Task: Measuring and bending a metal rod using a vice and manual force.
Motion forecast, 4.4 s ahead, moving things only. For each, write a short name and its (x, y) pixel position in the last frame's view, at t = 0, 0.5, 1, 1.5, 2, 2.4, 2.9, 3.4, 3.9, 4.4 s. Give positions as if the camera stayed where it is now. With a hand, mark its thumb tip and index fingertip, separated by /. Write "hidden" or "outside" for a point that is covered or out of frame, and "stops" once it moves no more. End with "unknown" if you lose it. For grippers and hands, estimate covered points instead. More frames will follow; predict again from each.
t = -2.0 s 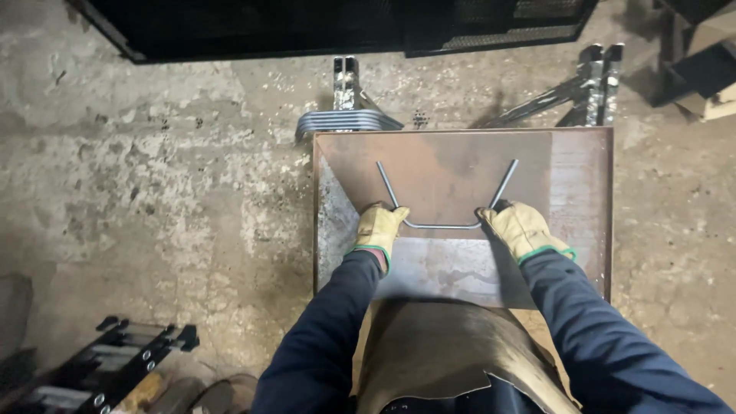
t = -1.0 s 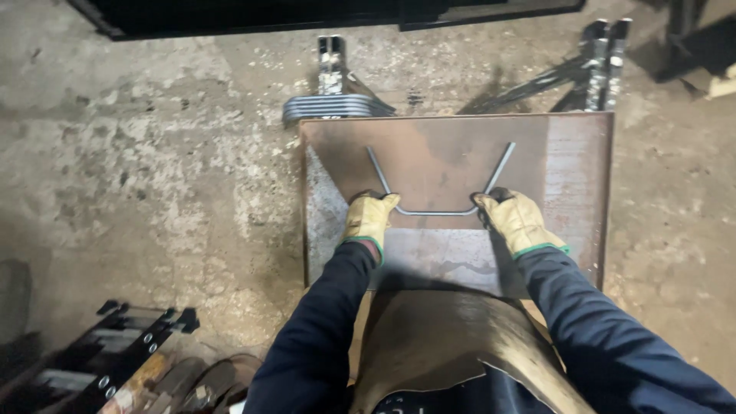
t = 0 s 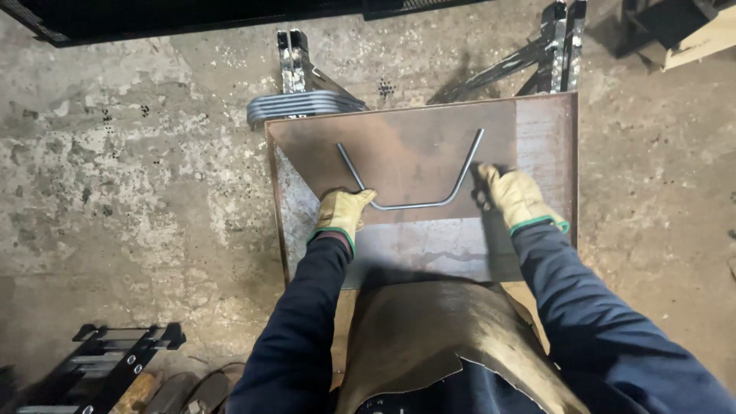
U-shaped bent steel rod: (413, 206) (424, 214) (495, 246) (492, 236) (429, 237) (419, 227) (419, 218) (429, 218) (427, 212) (419, 215)
left hand: (374, 191)/(363, 210) (363, 193)/(345, 179) (522, 330)/(507, 321) (520, 336)/(527, 327) (370, 187)/(361, 191) (381, 210)/(363, 225) (378, 202)/(358, 204) (389, 199)/(368, 200) (386, 194)/(370, 196) (378, 197)/(363, 202)
right hand: (481, 167)/(479, 185) (478, 173)/(496, 167) (575, 143)/(564, 160) (584, 148)/(569, 159) (513, 157)/(537, 161) (476, 200)/(481, 214) (455, 199)/(468, 210) (466, 205)/(477, 220) (465, 199)/(473, 211) (456, 199)/(464, 211)

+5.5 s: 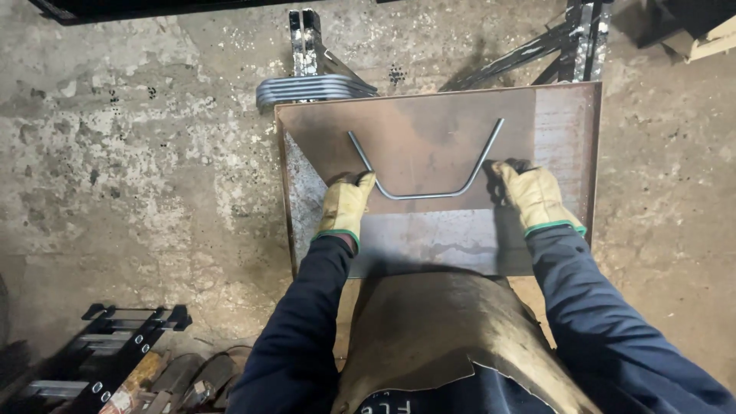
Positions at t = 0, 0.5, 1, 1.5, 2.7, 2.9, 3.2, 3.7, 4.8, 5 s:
U-shaped bent steel rod: (427, 195) (438, 197) (435, 201) (445, 245) (441, 235) (448, 232) (450, 229) (426, 216) outside outside
left hand: (372, 173)/(363, 192) (367, 170)/(359, 189) (389, 177)/(377, 189) (399, 213)/(389, 235) (401, 213)/(374, 220) (405, 212)/(376, 223) (406, 213)/(382, 216) (382, 181)/(371, 182) outside outside
right hand: (495, 165)/(490, 174) (495, 175)/(501, 180) (495, 182)/(496, 188) (488, 220)/(498, 234) (495, 203)/(506, 216) (494, 201)/(508, 214) (493, 200)/(509, 216) (475, 198)/(488, 213) outside outside

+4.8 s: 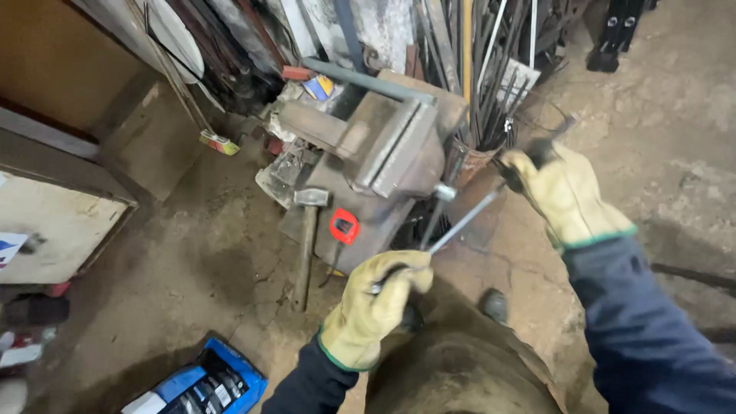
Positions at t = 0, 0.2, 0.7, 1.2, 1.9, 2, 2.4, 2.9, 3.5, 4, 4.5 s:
U-shaped bent steel rod: (465, 221) (418, 181) (396, 148) (382, 122) (380, 120) (378, 116) (379, 119) (373, 108) (370, 111) (368, 113) (411, 123)
steel vice handle: (437, 213) (437, 213) (437, 213) (436, 201) (452, 182) (449, 177) (435, 182) (462, 219) (424, 176) (456, 221) (456, 221)
left hand: (421, 287)/(422, 279) (370, 242)/(383, 251) (348, 189)/(346, 179) (335, 157)/(355, 179) (348, 170)/(357, 167) (347, 168)/(357, 166) (350, 171)/(360, 178) (357, 175)/(349, 149) (319, 164)/(337, 143) (354, 180)/(364, 174) (366, 199)/(363, 185)
right hand: (511, 161)/(513, 161) (454, 102)/(462, 99) (426, 117)/(426, 103) (458, 139)/(465, 120) (474, 150)/(465, 124) (472, 159)/(455, 138) (455, 170)/(437, 153) (425, 263)/(413, 262) (407, 214)/(399, 244) (476, 194)/(493, 178) (416, 97)/(421, 91)

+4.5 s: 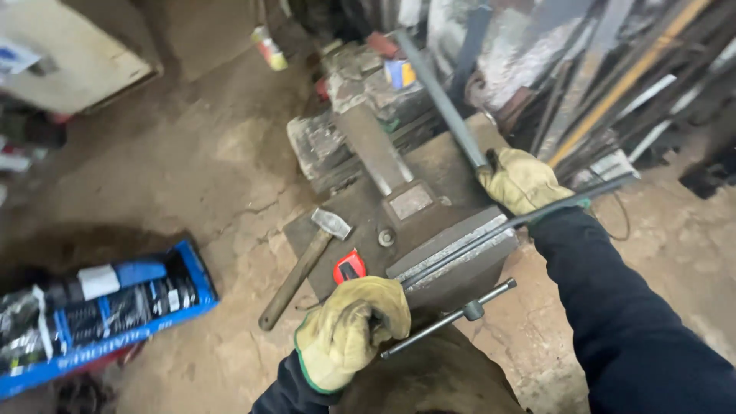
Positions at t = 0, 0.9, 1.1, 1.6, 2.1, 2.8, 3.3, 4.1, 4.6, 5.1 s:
U-shaped bent steel rod: (458, 253) (463, 246) (469, 251) (457, 258) (471, 270) (454, 273) (466, 272) (509, 286) (505, 270) (478, 284)
wooden-handled hammer: (304, 266) (304, 266) (304, 266) (304, 266) (299, 300) (291, 351) outside (634, 246) (642, 238) (614, 363)
left hand: (363, 310)/(366, 299) (367, 315)/(384, 293) (372, 312)/(376, 294) (371, 323)/(379, 307) (399, 337)/(415, 325) (377, 330)/(392, 322) (370, 299)/(404, 313) (404, 302)/(423, 321) (390, 305)/(417, 309) (371, 308)/(377, 304)
right hand: (486, 170)/(495, 163) (486, 194)/(502, 173) (481, 191)/(495, 171) (526, 216)/(527, 204) (331, 352)/(321, 332) (310, 363)/(307, 347) outside (605, 268)/(612, 254) (620, 289)/(629, 264) (536, 347)/(531, 339)

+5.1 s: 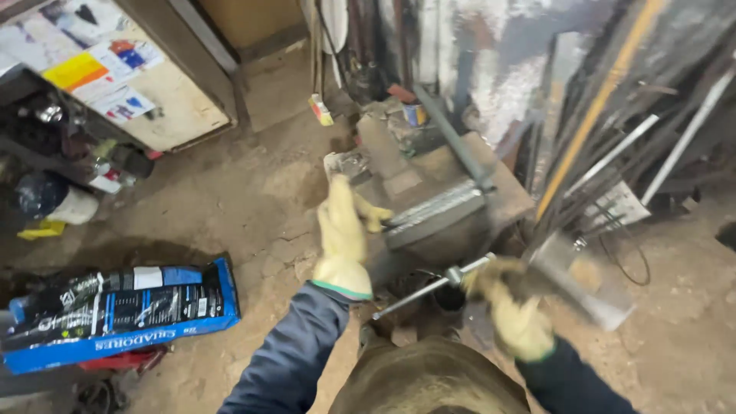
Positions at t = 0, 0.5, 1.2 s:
U-shaped bent steel rod: (431, 207) (411, 187) (411, 187)
wooden-handled hammer: (550, 285) (289, 288) (312, 204)
steel vice handle: (434, 286) (415, 271) (450, 298)
left hand: (338, 190)/(347, 203) (299, 317)/(301, 283) (322, 235)/(316, 198)
right hand: (489, 282)/(485, 276) (266, 303)/(265, 286) (349, 323)/(364, 314)

